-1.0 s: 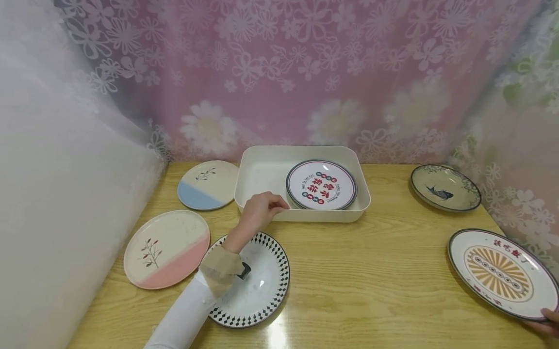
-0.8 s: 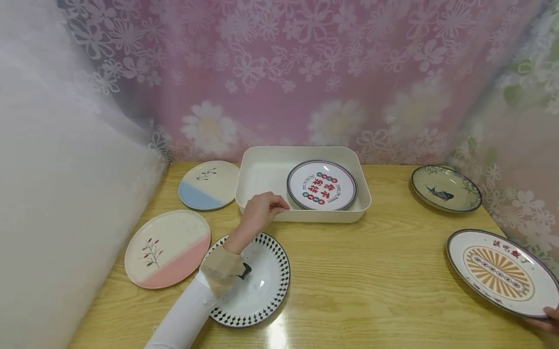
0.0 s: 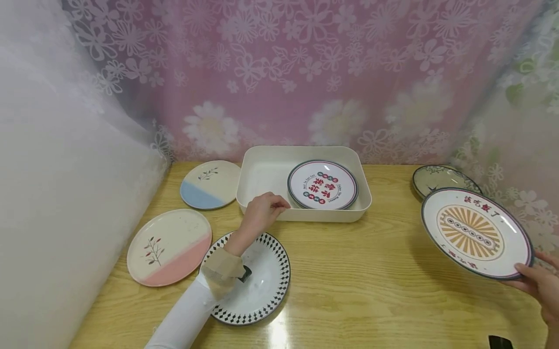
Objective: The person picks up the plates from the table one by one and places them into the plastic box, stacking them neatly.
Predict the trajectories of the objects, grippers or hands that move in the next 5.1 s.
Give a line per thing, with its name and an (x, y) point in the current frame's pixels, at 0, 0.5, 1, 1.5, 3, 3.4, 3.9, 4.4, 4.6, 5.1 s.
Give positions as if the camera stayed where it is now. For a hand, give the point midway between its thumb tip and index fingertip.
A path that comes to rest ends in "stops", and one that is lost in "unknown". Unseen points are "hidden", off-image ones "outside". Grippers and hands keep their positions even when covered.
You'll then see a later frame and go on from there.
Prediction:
white plate with orange sunburst: (474, 234) (422, 214) (370, 221) (340, 240) (313, 177) (314, 178) (314, 182) (318, 183) (320, 185) (324, 185)
left hand: (293, 208) (306, 201) (322, 204) (309, 219) (287, 179) (291, 175) (294, 177) (297, 178) (299, 182) (302, 192)
right hand: (529, 253) (467, 222) (416, 220) (384, 227) (375, 199) (363, 198) (368, 198) stops

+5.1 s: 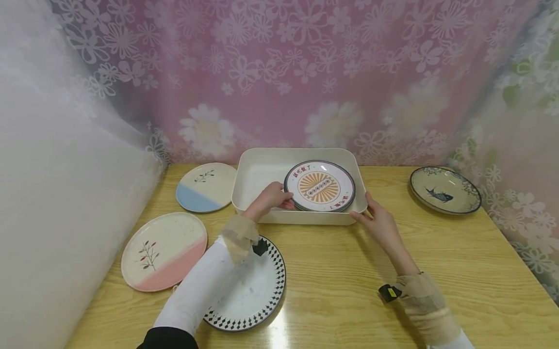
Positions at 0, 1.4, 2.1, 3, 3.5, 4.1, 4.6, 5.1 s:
white plate with orange sunburst: (320, 187) (305, 188) stops
beige plate with blue fish: (445, 190) (445, 190) (445, 190) (437, 188) (432, 187) (390, 181) (343, 200) (320, 234)
left hand: (298, 194) (281, 200) (281, 210) (281, 210) (282, 211) (281, 210) (293, 196) (293, 223)
right hand: (364, 201) (415, 190) (484, 195) unknown

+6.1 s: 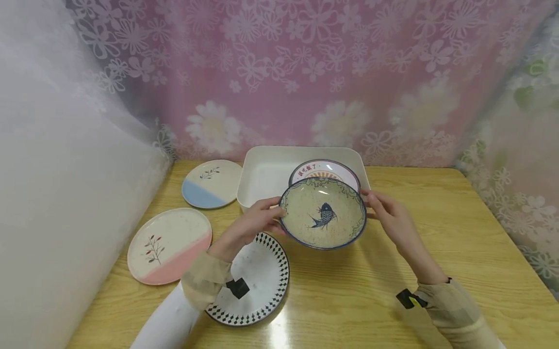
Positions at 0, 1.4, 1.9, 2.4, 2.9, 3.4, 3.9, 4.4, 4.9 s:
beige plate with blue fish: (322, 212) (324, 183) stops
left hand: (296, 209) (307, 183) (310, 183) (306, 184) (304, 182) (305, 183) (305, 181) (299, 179) (259, 197)

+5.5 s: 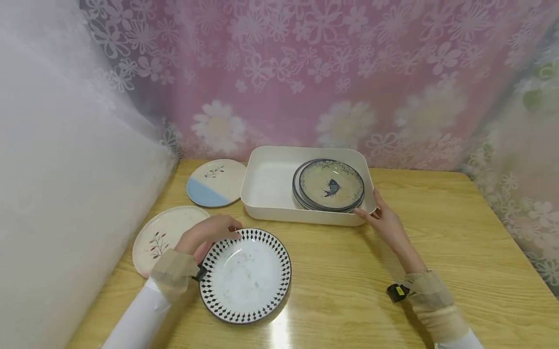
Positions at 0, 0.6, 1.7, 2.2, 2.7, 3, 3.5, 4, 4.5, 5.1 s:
white plate with black diamond rim: (245, 275) (248, 276) (290, 234) (304, 251) (313, 254) (319, 236) (334, 191) (340, 179) (340, 184) (337, 183)
left hand: (248, 235) (245, 238) (265, 214) (276, 225) (283, 226) (278, 204) (261, 189) stops
right hand: (372, 197) (371, 197) (368, 196) (349, 238) (359, 240) (367, 226) (380, 195) (381, 186) (380, 189) (373, 186)

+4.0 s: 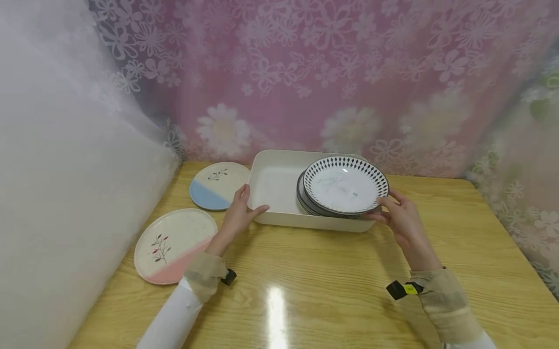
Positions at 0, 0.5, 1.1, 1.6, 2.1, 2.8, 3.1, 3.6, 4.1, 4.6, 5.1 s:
left hand: (263, 194) (263, 195) (263, 195) (263, 195) (261, 195) (164, 216) (144, 245) (144, 263) (143, 260) (150, 255) (144, 253)
right hand: (387, 192) (385, 195) (378, 192) (378, 191) (379, 195) (378, 197) stops

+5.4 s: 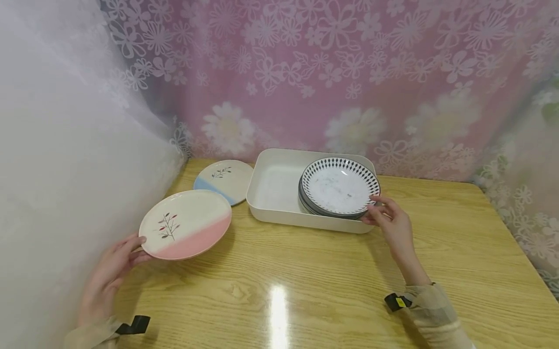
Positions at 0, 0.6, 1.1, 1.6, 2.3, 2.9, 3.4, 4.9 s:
pink and cream plate: (185, 224) (256, 211) (297, 257) (308, 260) (326, 223) (352, 183) (352, 189) (342, 185)
left hand: (155, 234) (221, 209) (263, 234) (275, 238) (277, 199) (268, 192) (266, 193) unknown
right hand: (374, 201) (344, 214) (343, 260) (353, 264) (369, 228) (388, 198) (388, 201) (381, 193)

